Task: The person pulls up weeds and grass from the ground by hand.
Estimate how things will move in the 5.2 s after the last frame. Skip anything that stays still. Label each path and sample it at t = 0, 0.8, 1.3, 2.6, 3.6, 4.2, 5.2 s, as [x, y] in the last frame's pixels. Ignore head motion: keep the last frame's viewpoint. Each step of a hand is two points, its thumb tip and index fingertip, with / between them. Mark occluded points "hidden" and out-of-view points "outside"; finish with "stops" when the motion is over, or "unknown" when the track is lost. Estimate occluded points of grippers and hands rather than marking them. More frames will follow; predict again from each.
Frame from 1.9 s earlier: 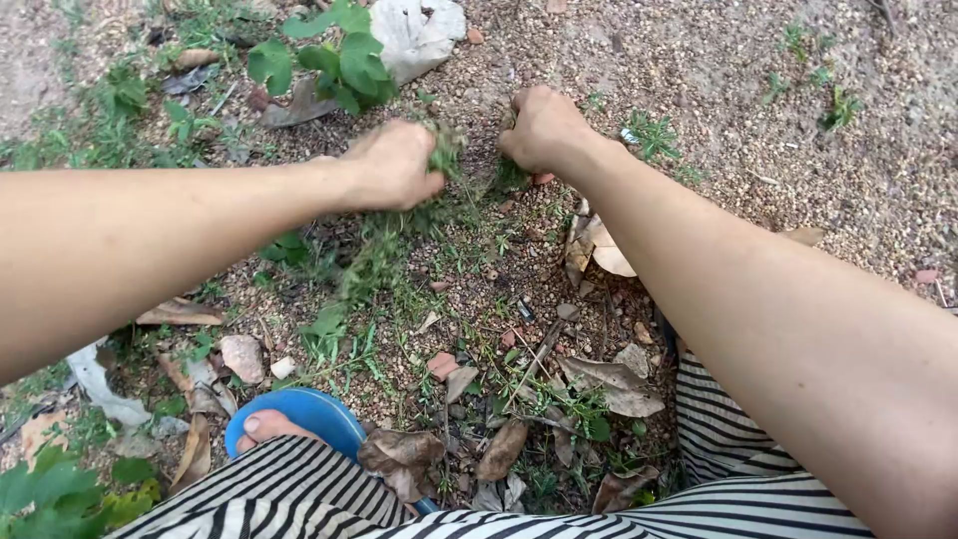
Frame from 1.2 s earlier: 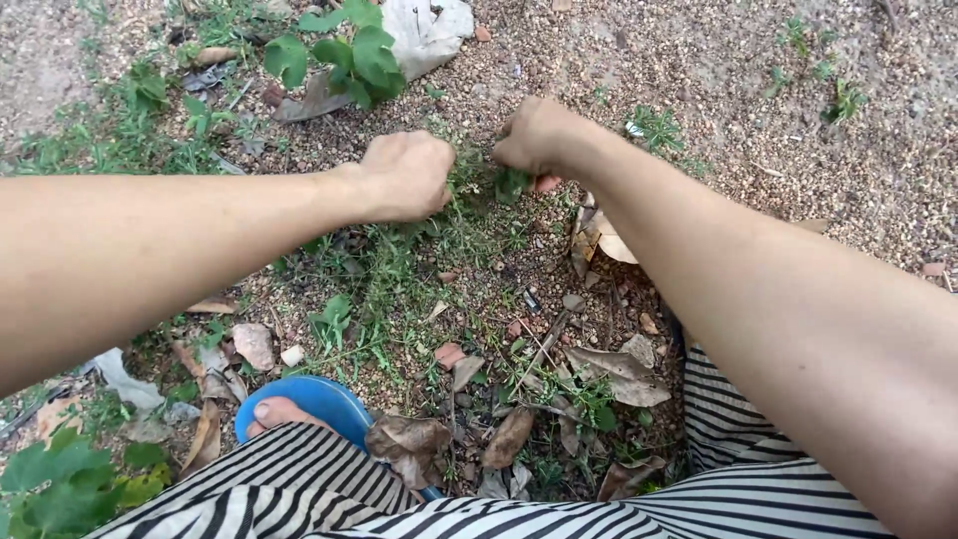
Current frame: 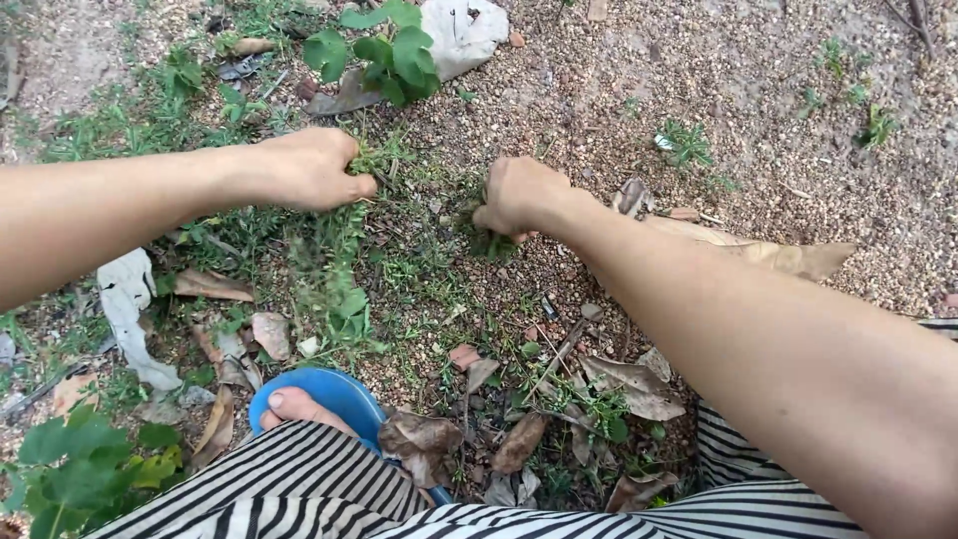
bunch of fine green weeds: [332, 240] [379, 233] [422, 224] [401, 250] [417, 249] [266, 233] [629, 48]
small leafy weed sprig: [488, 232] [508, 207] hidden [515, 243] [521, 223] [489, 218] [487, 182]
left hand: [374, 184]/[339, 174] [418, 191]/[386, 186] [470, 208]/[452, 193] [459, 221]/[426, 198] [474, 215]/[439, 219] [309, 175]/[302, 195] [467, 201]/[443, 201]
right hand: [486, 209]/[515, 199] [504, 188]/[513, 207] [500, 54]/[515, 83] [495, 217]/[529, 231] [500, 201]/[519, 224] [469, 176]/[491, 210] [496, 195]/[514, 177]

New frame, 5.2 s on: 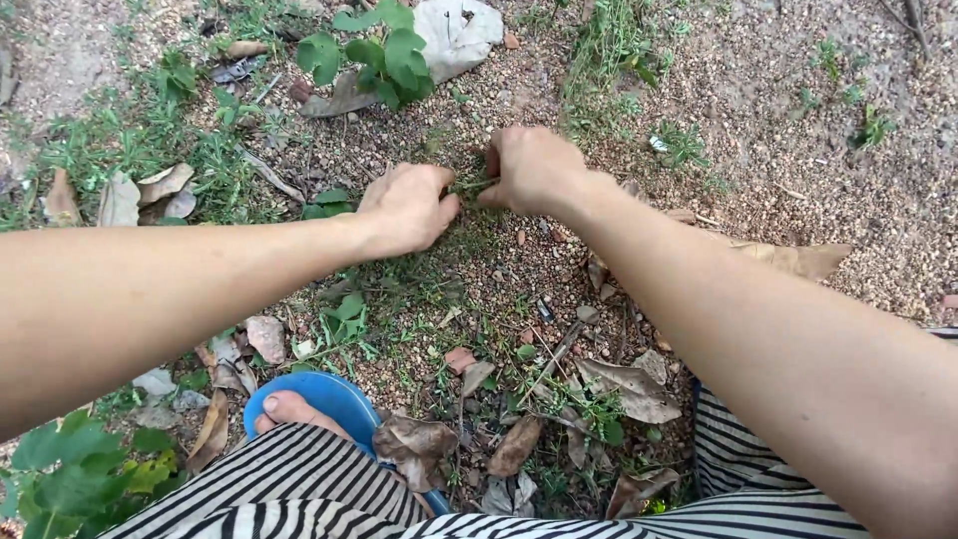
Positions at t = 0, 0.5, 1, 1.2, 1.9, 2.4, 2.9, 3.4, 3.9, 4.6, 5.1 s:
small leafy weed sprig: [476, 186] [578, 136] [556, 130] [546, 128] [505, 117] stops
left hand: [458, 204]/[435, 204] [539, 139]/[493, 158] [474, 237]/[452, 210] [480, 217]/[456, 216] [458, 205]/[421, 190] [445, 259]/[418, 265] [432, 227]/[409, 227] [432, 193]/[434, 169] [398, 193]/[373, 198] [458, 223]/[448, 221] [416, 174]/[384, 171]
right hand: [488, 198]/[506, 180] [566, 58]/[587, 59] [490, 200]/[490, 181] [488, 205]/[482, 184] [506, 153]/[534, 170] [521, 161]/[539, 174] [485, 209]/[516, 221] [496, 182]/[513, 203] [481, 235]/[500, 239] [475, 254]/[505, 263] [456, 213]/[483, 222]

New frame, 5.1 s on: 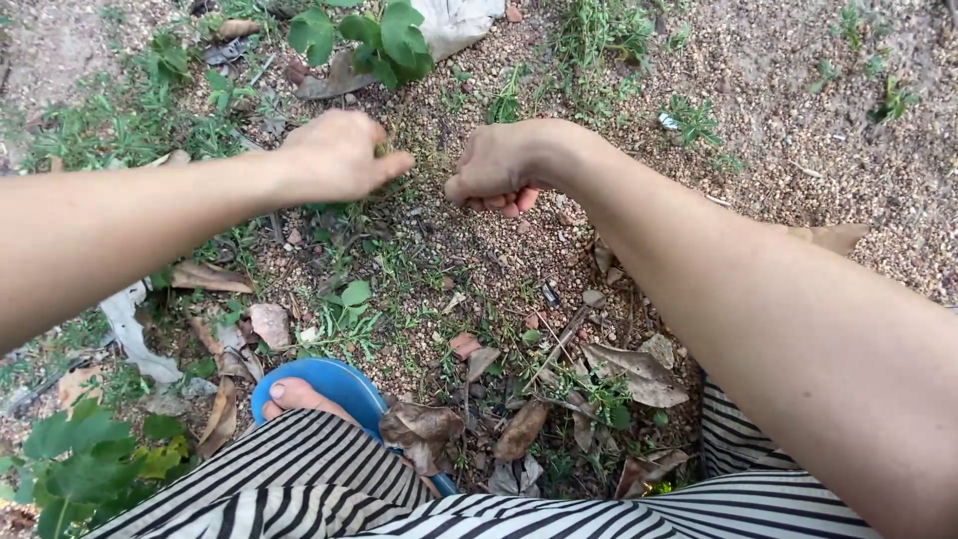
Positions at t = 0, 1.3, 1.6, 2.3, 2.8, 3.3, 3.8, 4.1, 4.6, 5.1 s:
long trailing weed with round leaves: hidden [334, 147] [390, 205] [521, 268] [506, 232] [501, 238] [506, 238] [505, 239] [501, 246] [489, 259]
left hand: [416, 157]/[383, 153] [356, 190]/[288, 189] [405, 173]/[375, 196] [490, 257]/[484, 240] [431, 160]/[398, 161] [429, 168]/[426, 137] [427, 169]/[395, 157] [469, 168]/[446, 180] [334, 172]/[321, 144] [250, 248]/[267, 244]
right hand: [457, 197]/[485, 206] [451, 162]/[485, 198] [449, 172]/[478, 205] [472, 103]/[491, 139] [461, 141]/[482, 173] [471, 140]/[486, 154] [472, 146]/[482, 164] [469, 147]/[478, 164] [443, 161]/[460, 177] [379, 150]/[400, 93]

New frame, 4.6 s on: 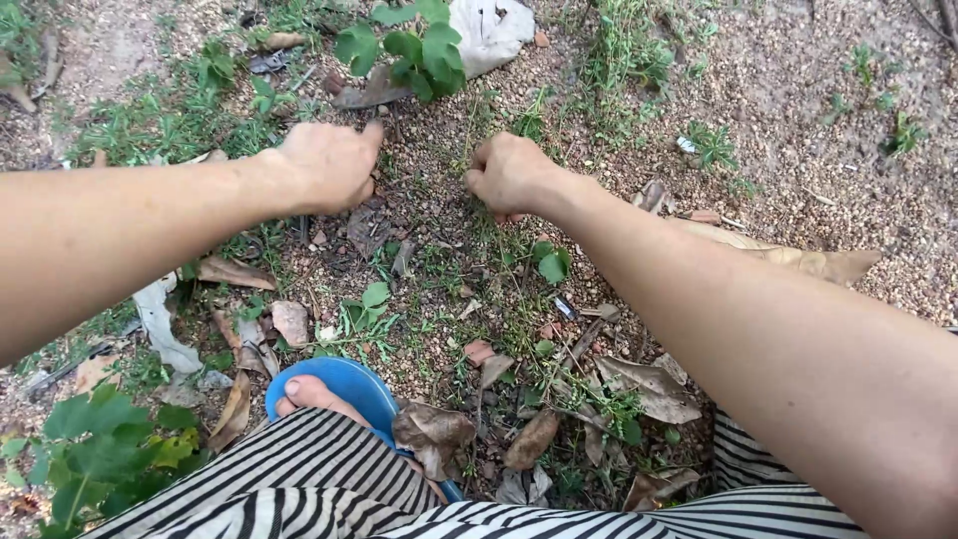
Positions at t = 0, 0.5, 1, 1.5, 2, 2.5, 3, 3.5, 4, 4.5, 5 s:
large pale dry leaf: [159, 311] [159, 311] [159, 311] [159, 311] [159, 311] [159, 311] [159, 311] [106, 329] [208, 320] [224, 323] [266, 329]
left hand: [364, 178]/[353, 151] [287, 241]/[300, 239] [308, 254]/[324, 247] [245, 234]/[248, 232] [256, 348]/[253, 344] [245, 230]/[228, 232] [259, 252]/[250, 233] [284, 289]/[261, 298] [212, 241]/[212, 234] [280, 250]/[269, 252] [250, 245]/[228, 256]
right hand: [469, 171]/[483, 187] [411, 157]/[433, 106] [340, 271]/[363, 262] [288, 181]/[282, 158] [277, 286]/[300, 279] [331, 267]/[344, 266] [341, 184]/[352, 182] [325, 214]/[334, 216] [323, 223]/[333, 224] [329, 228]/[340, 222] [321, 234]/[336, 232]

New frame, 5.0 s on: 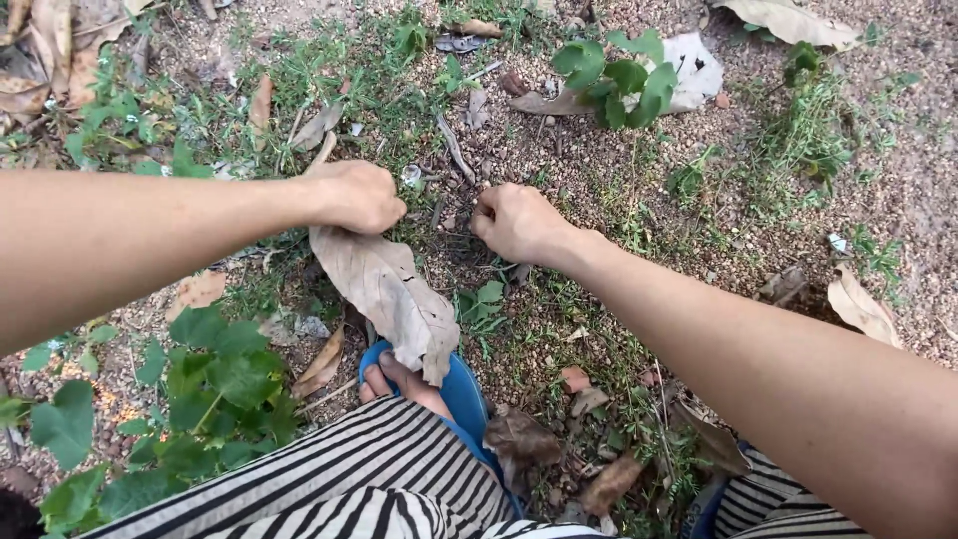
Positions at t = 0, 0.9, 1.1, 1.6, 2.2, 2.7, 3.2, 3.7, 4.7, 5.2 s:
large pale dry leaf: [389, 292] [392, 300] [453, 370] [469, 413] stops
narrow brown dry leaf: [360, 240] [360, 240] [360, 240] [360, 240] [360, 240] [360, 240] [360, 240] [360, 240] [360, 240] [410, 202]
left hand: [397, 207]/[368, 210] [369, 222]/[347, 219] [447, 258]/[430, 262] [356, 191]/[351, 184] [347, 191]/[344, 187] [398, 222]/[398, 198] [373, 192]/[375, 171] [358, 221]/[322, 229] [338, 202]/[314, 196] [413, 181]/[403, 158]
right hand: [479, 220]/[487, 222] [481, 218]/[488, 218] [477, 223]/[485, 223] [481, 219]/[487, 223] [488, 215]/[491, 218] [489, 213]/[493, 214] [494, 207]/[502, 210] [427, 216]/[432, 219] [443, 211]/[447, 219] [475, 185]/[477, 198]

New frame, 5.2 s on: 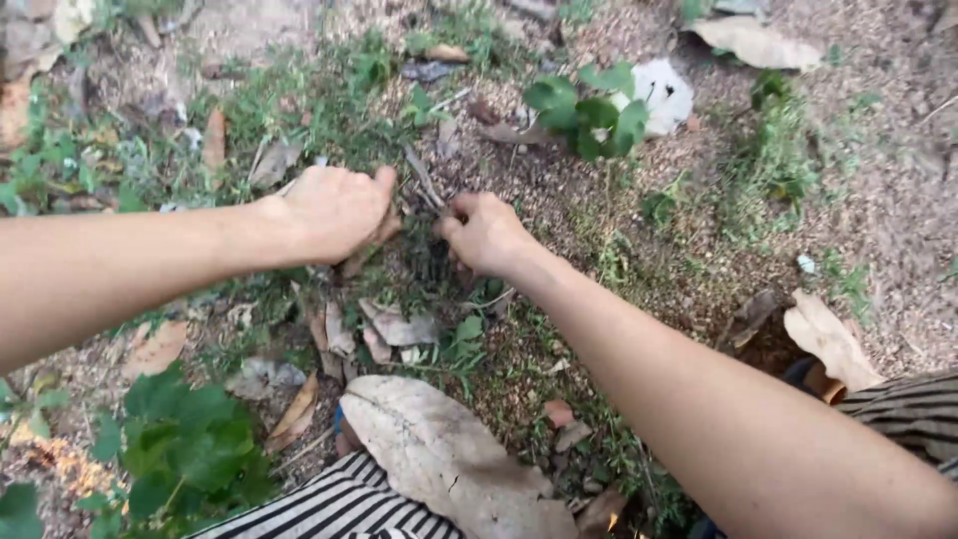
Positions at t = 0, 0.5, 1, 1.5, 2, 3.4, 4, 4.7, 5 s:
narrow brown dry leaf: [374, 240] [407, 252] [440, 264] [474, 306] [474, 306] [474, 306] [474, 306] [456, 306] [456, 220]
small gray dry leaf piece: [400, 325] [400, 325] [400, 325] [400, 325] [400, 325] [400, 325] [400, 325] [438, 404] [437, 404]
left hand: [376, 221]/[363, 196] [475, 236]/[456, 243] [428, 237]/[402, 240] [411, 218]/[350, 207] [430, 256]/[404, 254] [386, 227]/[324, 210] [393, 216]/[354, 224] [443, 235]/[406, 237] [373, 179]/[317, 159]
right hand: [442, 219]/[445, 231] [471, 220]/[470, 216] [474, 224]/[471, 236] [491, 212]/[482, 225] [488, 214]/[481, 223] [481, 229]/[474, 239] [477, 230]/[471, 242] [488, 269]/[514, 266] [538, 212]/[587, 189]

